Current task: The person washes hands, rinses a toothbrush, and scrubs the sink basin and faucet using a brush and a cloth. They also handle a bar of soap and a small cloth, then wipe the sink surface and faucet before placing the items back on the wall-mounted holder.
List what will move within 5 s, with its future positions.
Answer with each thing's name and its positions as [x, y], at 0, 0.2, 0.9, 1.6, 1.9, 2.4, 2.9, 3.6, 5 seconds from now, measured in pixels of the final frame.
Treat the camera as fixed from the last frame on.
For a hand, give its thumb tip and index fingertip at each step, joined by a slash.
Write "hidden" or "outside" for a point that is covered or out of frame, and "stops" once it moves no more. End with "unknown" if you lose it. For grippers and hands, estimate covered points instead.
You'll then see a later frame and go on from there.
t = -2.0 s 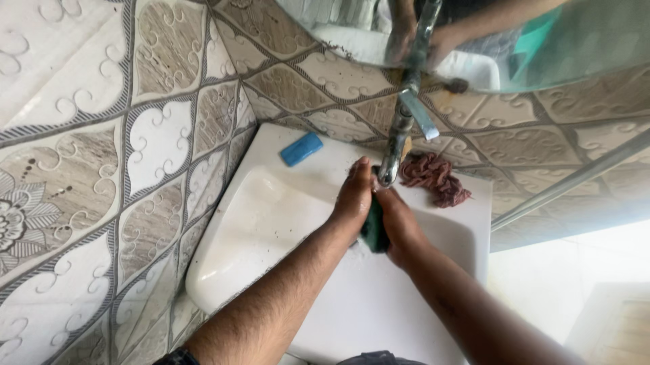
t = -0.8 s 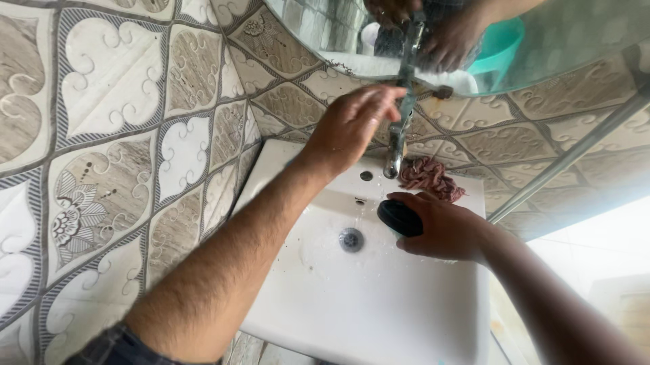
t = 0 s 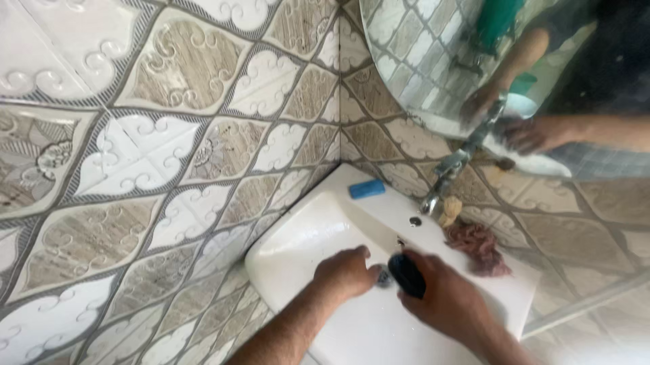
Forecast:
green-bristled scrub brush: [406, 275] [396, 256] [415, 257] hidden hidden hidden hidden hidden hidden
left hand: [382, 268]/[369, 249] [385, 245]/[378, 240] [371, 231]/[365, 211] unknown
right hand: [404, 293]/[406, 246] [398, 269]/[397, 235] [397, 228]/[410, 213] unknown

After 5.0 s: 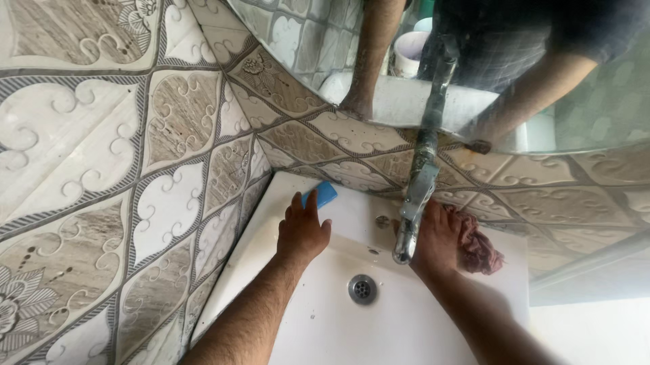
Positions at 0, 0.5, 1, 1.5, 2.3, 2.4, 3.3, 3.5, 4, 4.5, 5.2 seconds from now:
left hand: [327, 223]/[311, 191] [352, 214]/[342, 182] [390, 216]/[395, 201] [327, 296]/[318, 273] unknown
right hand: [395, 226]/[420, 202] [392, 226]/[408, 202] [375, 263]/[376, 269] [330, 332]/[339, 278] unknown

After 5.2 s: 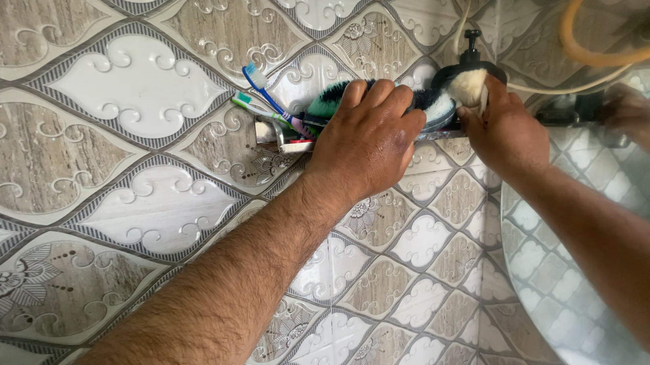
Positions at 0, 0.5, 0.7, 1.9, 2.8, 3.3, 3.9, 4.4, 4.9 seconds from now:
cream shaving brush: [469, 91] [454, 88] [453, 89] hidden hidden hidden hidden hidden hidden
left hand: [403, 139]/[404, 133] [405, 140]/[406, 133] [405, 139]/[407, 131] [487, 282]/[487, 275] outside outside outside outside outside
right hand: [460, 112]/[481, 92] [462, 105]/[466, 97] [460, 107]/[467, 96] [503, 261]/[494, 257] outside outside outside outside outside

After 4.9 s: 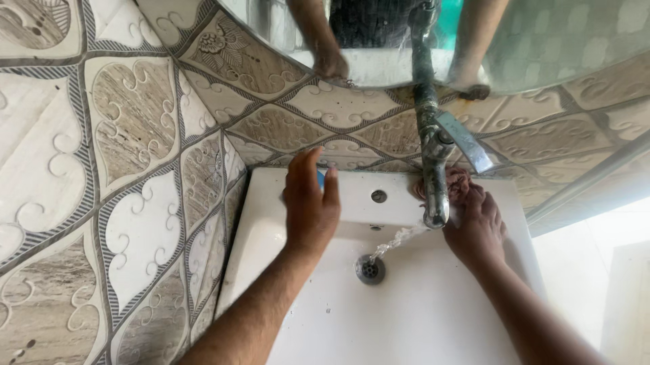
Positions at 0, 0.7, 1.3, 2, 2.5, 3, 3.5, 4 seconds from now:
reddish-brown cloth: [456, 187] [418, 269] [469, 210] [477, 217] stops
chrome faucet lever: [464, 141] [479, 158] [497, 178] [497, 150] stops
left hand: [335, 169]/[319, 147] [473, 171]/[505, 135] [504, 156]/[503, 127] [444, 218]/[463, 215] [302, 273]/[320, 271] [388, 222]/[407, 224] [381, 233]/[399, 237] [348, 281]/[355, 277]
right hand: [445, 214]/[475, 187] [420, 228]/[418, 231] [456, 199]/[465, 178] [462, 224]/[439, 219] [331, 266]/[314, 277] [426, 217]/[421, 220] [404, 225]/[409, 244] [404, 255]/[389, 255]

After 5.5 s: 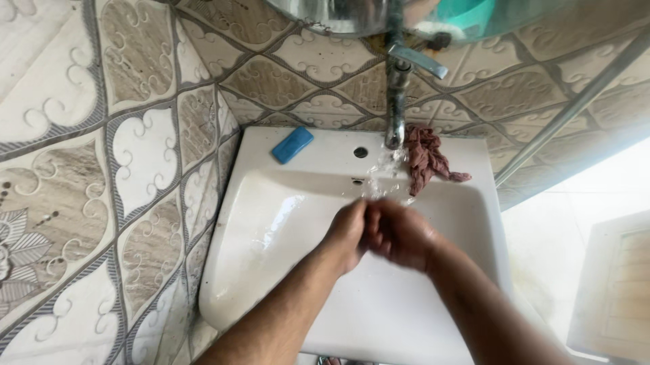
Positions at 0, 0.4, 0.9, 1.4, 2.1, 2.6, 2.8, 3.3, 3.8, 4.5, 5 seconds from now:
left hand: [365, 203]/[369, 221] [353, 219]/[365, 227] [430, 215]/[445, 221] [370, 176]/[385, 184] [392, 190]/[399, 196] [386, 142]/[400, 146] [430, 145]/[454, 146] [395, 163]/[407, 162] [336, 159]/[337, 150] [334, 156]/[334, 153] [379, 163]/[391, 163]
right hand: [370, 206]/[377, 221] [401, 206]/[382, 212] [441, 238]/[444, 260] [409, 178]/[386, 181] [448, 224]/[443, 225] [458, 161]/[431, 147] [507, 159]/[478, 142] [444, 169]/[420, 157] [397, 156]/[369, 150] [399, 163]/[372, 151] [428, 173]/[402, 161]

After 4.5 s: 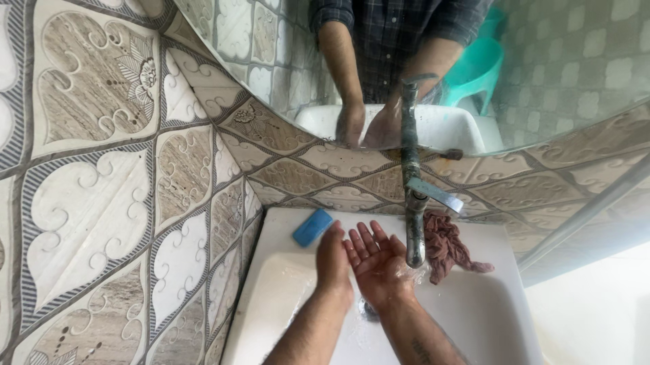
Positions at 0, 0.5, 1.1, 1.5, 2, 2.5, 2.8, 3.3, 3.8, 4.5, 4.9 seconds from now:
reddish-brown cloth: [445, 244] [445, 244] [445, 244] [445, 244] [445, 244] [445, 244] [445, 244] [427, 228] [397, 267] [370, 281] [370, 288]
blue soap bar: [312, 227] [312, 227] [312, 227] [312, 227] [312, 227] [312, 227] [312, 227] [312, 227] [318, 225] [323, 215] [321, 223]
chrome faucet lever: [435, 195] [435, 195] [435, 195] [435, 195] [435, 195] [435, 195] [435, 174] [409, 191] [422, 195] stops
left hand: [333, 229]/[334, 222] [376, 235]/[388, 234] [292, 220]/[303, 214] [407, 244]/[410, 233] [427, 238]/[440, 241] [430, 193]/[405, 155] [455, 188]/[444, 159] [386, 184]/[410, 184] [318, 233]/[310, 214] [323, 230]/[320, 208] [322, 241]/[321, 214]
right hand: [395, 237]/[369, 223] [423, 246]/[399, 233] [364, 217]/[338, 205] [466, 249]/[437, 231] [468, 241]/[448, 231] [373, 239]/[380, 220] [411, 244]/[415, 230] [424, 244]/[430, 218] [413, 256]/[415, 259] [383, 278]/[362, 278] [376, 282]/[357, 282]

